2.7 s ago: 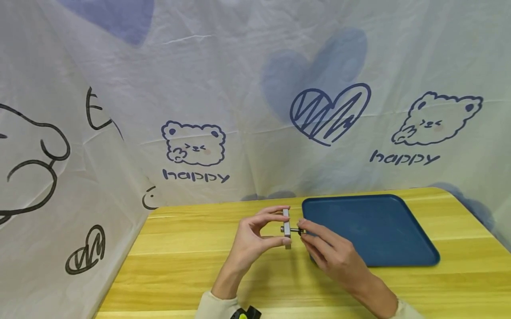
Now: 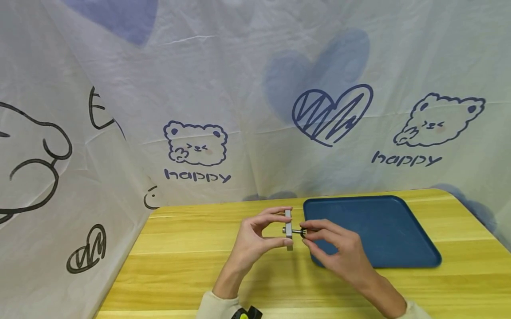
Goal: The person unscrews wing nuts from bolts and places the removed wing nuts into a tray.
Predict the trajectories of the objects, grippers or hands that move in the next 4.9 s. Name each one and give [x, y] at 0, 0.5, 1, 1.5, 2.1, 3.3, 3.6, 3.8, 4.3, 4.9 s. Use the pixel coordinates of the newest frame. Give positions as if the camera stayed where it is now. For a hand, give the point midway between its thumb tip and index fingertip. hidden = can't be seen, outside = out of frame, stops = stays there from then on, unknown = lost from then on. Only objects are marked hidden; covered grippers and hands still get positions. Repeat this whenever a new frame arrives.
right hand: [299, 237] [298, 237] [307, 219] [305, 225] [304, 230] [299, 239] [298, 238] [298, 236] [303, 223] [305, 228]

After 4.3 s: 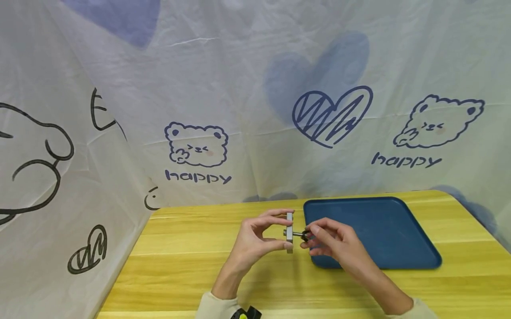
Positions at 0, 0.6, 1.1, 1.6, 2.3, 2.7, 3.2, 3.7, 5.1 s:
right hand: [304, 224] [305, 229] [304, 231] [301, 239] [299, 238] [304, 226] [304, 228] [303, 231] [299, 238]

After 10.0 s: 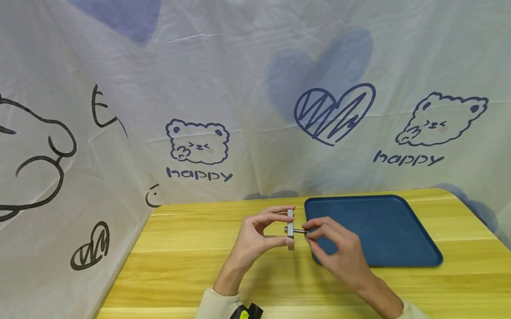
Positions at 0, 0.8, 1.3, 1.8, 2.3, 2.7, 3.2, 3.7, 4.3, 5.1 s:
right hand: [302, 236] [302, 230] [307, 219] [302, 228] [303, 232] [299, 235] [300, 234] [306, 220] [304, 227] [300, 236]

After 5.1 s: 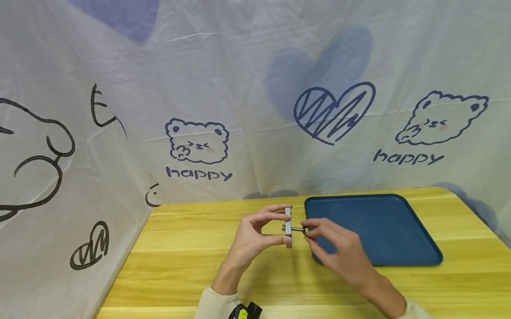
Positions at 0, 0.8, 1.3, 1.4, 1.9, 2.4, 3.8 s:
right hand: [300, 236] [306, 223] [305, 222] [305, 223] [306, 226] [305, 231] [306, 223]

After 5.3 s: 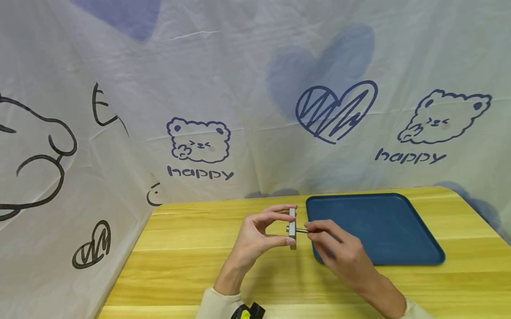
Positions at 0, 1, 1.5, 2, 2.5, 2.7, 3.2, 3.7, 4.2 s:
right hand: [303, 236] [306, 227] [305, 235] [306, 221] [306, 224] [305, 227] [303, 234] [307, 218] [307, 226]

